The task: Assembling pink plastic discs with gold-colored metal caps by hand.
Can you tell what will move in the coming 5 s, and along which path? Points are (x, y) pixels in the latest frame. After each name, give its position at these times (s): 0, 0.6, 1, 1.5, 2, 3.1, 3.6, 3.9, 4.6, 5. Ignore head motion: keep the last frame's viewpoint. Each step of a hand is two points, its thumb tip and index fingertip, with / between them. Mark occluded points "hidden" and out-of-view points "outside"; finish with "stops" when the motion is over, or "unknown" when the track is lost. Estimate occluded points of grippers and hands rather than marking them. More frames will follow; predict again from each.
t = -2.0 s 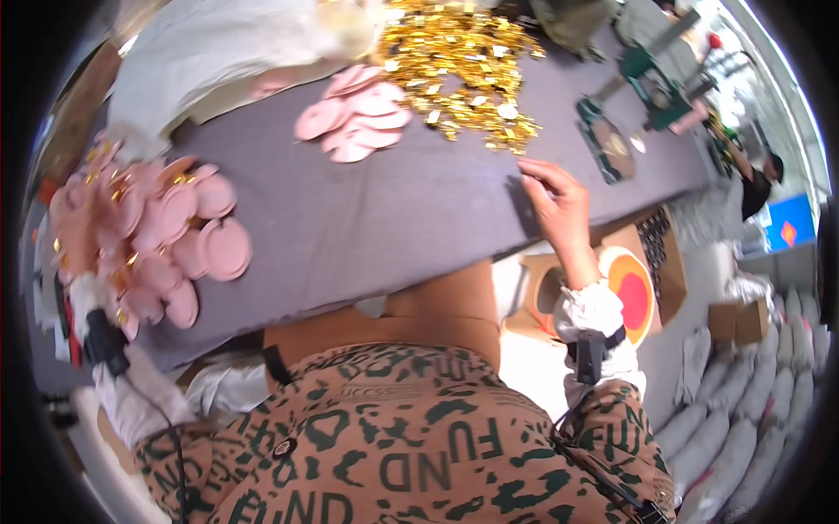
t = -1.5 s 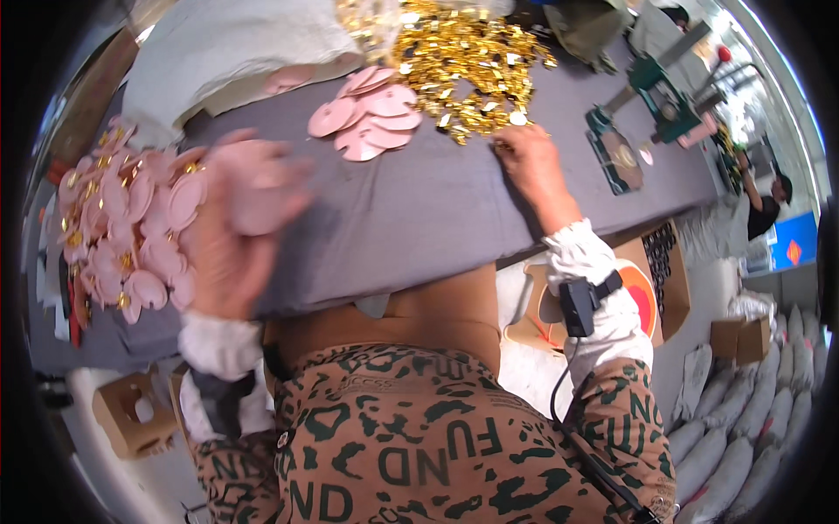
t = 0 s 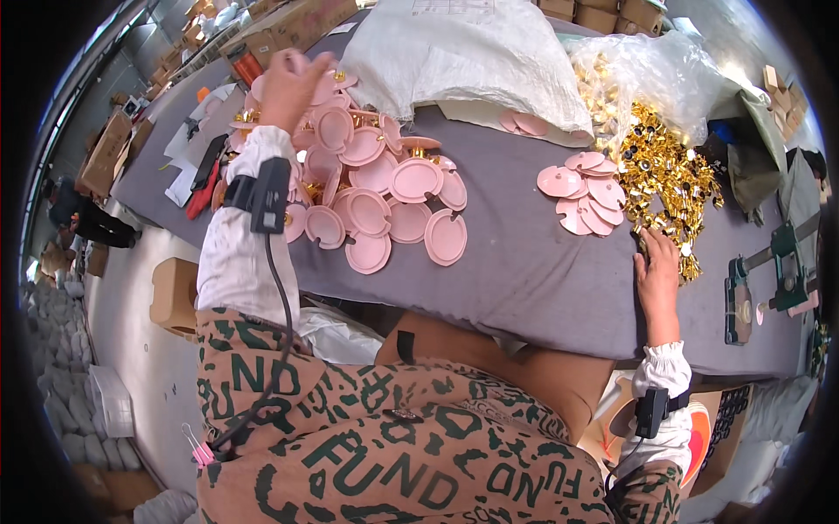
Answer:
stack of pink plastic discs: (299, 63) (594, 266) (604, 294) (594, 277) (456, 143) (583, 266) (581, 238) hidden hidden hidden
stack of pink plastic discs: hidden hidden hidden hidden hidden hidden hidden hidden (563, 180) (558, 205)
gold metal cap: hidden (630, 275) (621, 303) (606, 304) hidden hidden hidden hidden hidden hidden
left hand: (328, 60)/(299, 57) (583, 208)/(613, 235) (614, 241)/(631, 265) (609, 274)/(614, 267) (481, 185)/(486, 160) (576, 214)/(608, 242) (587, 244)/(597, 225) (509, 205)/(504, 168) (569, 198)/(556, 162) (567, 231)/(552, 178)
right hand: (641, 257)/(647, 234) (632, 285)/(643, 265) (610, 310)/(625, 292) (593, 310)/(608, 283) (551, 293)/(573, 243) (604, 282)/(610, 276) (583, 279)/(589, 274) (530, 257)/(535, 237) (585, 225)/(611, 196) (589, 233)/(611, 197)

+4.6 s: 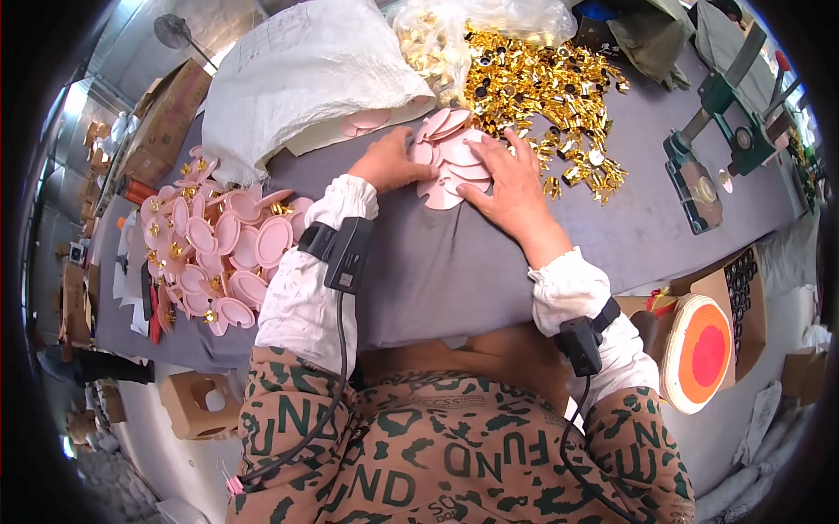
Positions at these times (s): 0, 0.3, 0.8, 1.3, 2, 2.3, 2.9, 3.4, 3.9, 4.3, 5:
stack of pink plastic discs: (425, 155) (421, 186) (423, 216) (436, 237) (400, 217) (395, 216) (440, 230) (474, 233) (472, 236) (477, 245) (483, 252)
pink plastic disc: hidden hidden hidden (437, 173) (440, 154) (457, 172) (450, 223) (477, 229) hidden hidden hidden
gold metal cap: hidden hidden hidden hidden hidden hidden hidden (555, 188) (509, 241) (514, 257) (521, 265)
left hand: (435, 170)/(413, 139) (438, 209)/(406, 161) (395, 192)/(416, 180) (410, 201)/(449, 202) (364, 193)/(398, 183) (379, 199)/(393, 180) (414, 213)/(441, 184) (469, 229)/(481, 189) (487, 255)/(491, 205) (468, 221)/(498, 209) (494, 234)/(506, 218)
right hand: (465, 188)/(478, 145) (464, 198)/(469, 150) (458, 213)/(467, 162) (437, 250)/(442, 199) (447, 199)/(442, 154) (454, 204)/(450, 155) (450, 259)/(456, 201) (564, 195)/(555, 179) (520, 242)/(503, 229) (525, 254)/(510, 244) (528, 259)/(519, 250)

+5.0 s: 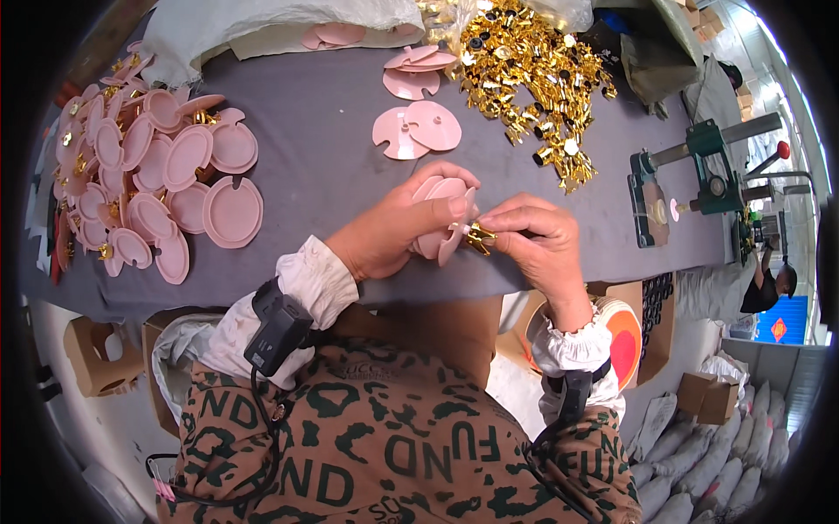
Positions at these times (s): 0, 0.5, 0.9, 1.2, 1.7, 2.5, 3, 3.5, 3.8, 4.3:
stack of pink plastic discs: (442, 216) (357, 163) hidden (337, 179) (415, 176) (434, 205) (400, 233) hidden (297, 154) (438, 221)
gold metal cap: (478, 238) (395, 180) hidden hidden hidden hidden hidden hidden hidden hidden
gold metal cap: hidden hidden hidden hidden (493, 141) (476, 200) (435, 209) hidden hidden hidden
gold metal cap: hidden hidden hidden hidden hidden hidden hidden hidden (527, 156) (478, 219)
left hand: (466, 199)/(473, 183) (380, 188)/(355, 123) unknown
right hand: (487, 234)/(482, 222) (493, 178)/(498, 151) (531, 163)/(534, 143) (490, 157)/(497, 148) (495, 145)/(498, 137) (472, 214)/(479, 206) (431, 225)/(430, 211) (546, 171)/(547, 155) (519, 170)/(529, 152) (484, 234)/(497, 202)

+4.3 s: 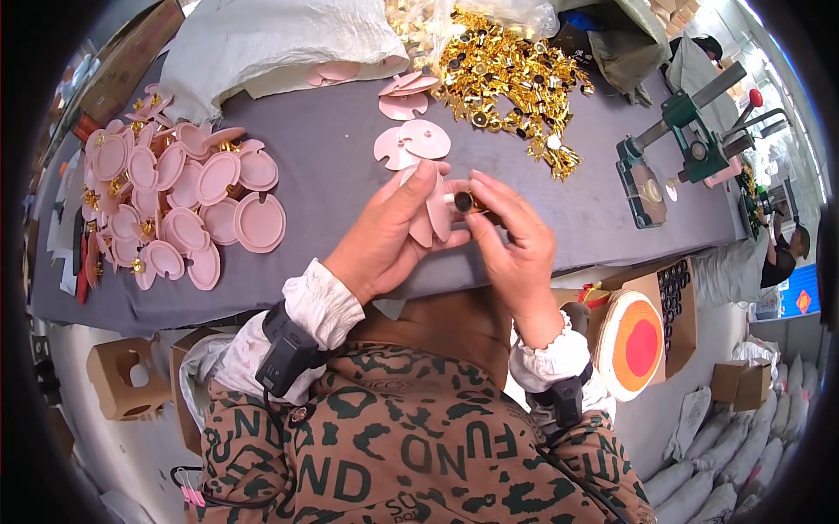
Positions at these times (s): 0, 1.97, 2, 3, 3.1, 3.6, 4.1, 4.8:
stack of pink plastic discs: (430, 207) (449, 200) (449, 201) hidden hidden hidden hidden hidden
stack of pink plastic discs: (412, 144) (412, 144) (412, 144) (412, 144) (412, 144) (420, 142) (412, 120) (356, 106)
left hand: (418, 159)/(452, 166) (428, 147)/(471, 163) (429, 148)/(471, 163) (244, 94)/(220, 66) (169, 86)/(148, 70) (401, 165)/(392, 123) (401, 131)/(409, 110) (358, 107)/(352, 86)
right hand: (472, 216)/(477, 183) (487, 194)/(476, 181) (482, 194)/(472, 182) (492, 169)/(493, 145) (486, 166)/(486, 147) (416, 162)/(429, 133) (414, 157)/(428, 105) (418, 92)/(409, 75)

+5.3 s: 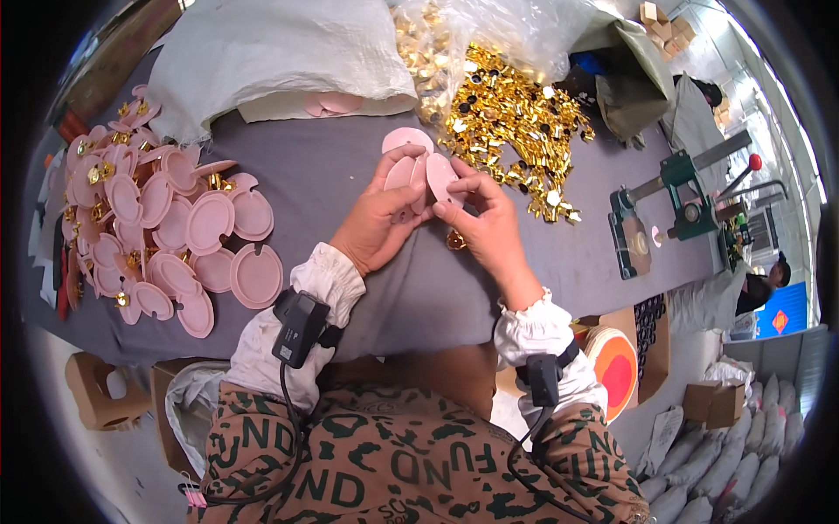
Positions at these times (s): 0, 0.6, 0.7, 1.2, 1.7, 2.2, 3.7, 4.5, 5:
stack of pink plastic discs: (409, 182) (411, 185) (406, 190) (373, 170) (404, 191) (423, 205) (435, 322) hidden hidden
pink plastic disc: (443, 181) (427, 182) (420, 189) (372, 161) hidden hidden hidden hidden hidden
gold metal cap: (456, 240) (456, 240) (456, 240) (456, 240) (456, 245) (455, 251) (465, 331) hidden hidden
left hand: (410, 180)/(416, 149) (418, 187)/(420, 145) (418, 201)/(419, 144) (360, 163)/(366, 127) (400, 183)/(402, 142) (397, 177)/(421, 153) (468, 327)/(461, 283) (93, 119)/(84, 121) (101, 119)/(94, 104)
right hand: (435, 209)/(448, 185) (418, 227)/(431, 172) (412, 233)/(422, 176) (432, 210)/(441, 164) (409, 233)/(426, 183) (462, 252)/(455, 236) (464, 325)/(460, 314) (550, 271)/(546, 261) (549, 220)/(555, 205)

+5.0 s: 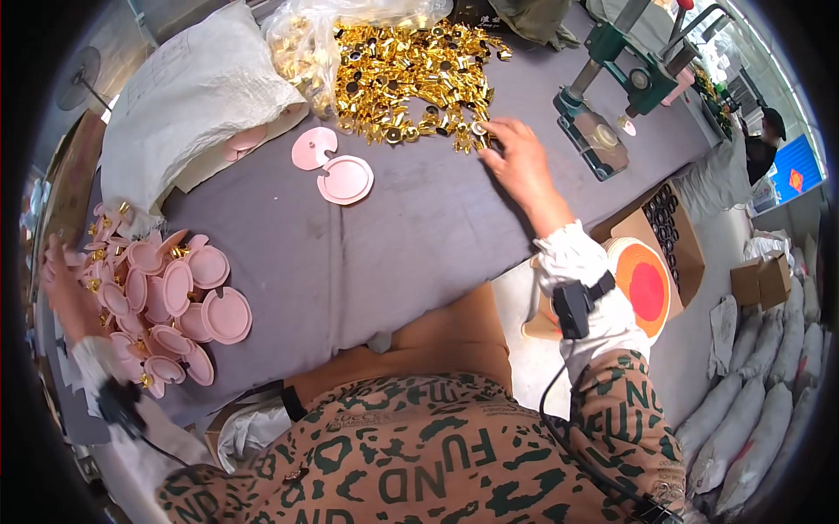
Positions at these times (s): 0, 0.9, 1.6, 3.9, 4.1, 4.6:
stack of pink plastic discs: hidden (362, 243) (320, 251) (134, 204) (259, 207) (269, 216)
pink plastic disc: hidden hidden hidden (354, 164) (352, 162) (270, 215)
gold metal cap: (480, 130) (378, 222) (343, 231) hidden hidden hidden
left hand: (69, 255)/(60, 246) (319, 217)/(360, 203) (335, 242)/(299, 211) (151, 195)/(144, 175) (216, 201)/(266, 172) (263, 208)/(259, 181)
right hand: (482, 150)/(482, 132) (382, 240)/(380, 221) (352, 244)/(347, 231) (364, 160)/(363, 155) (365, 149)/(356, 141) (318, 184)/(309, 161)

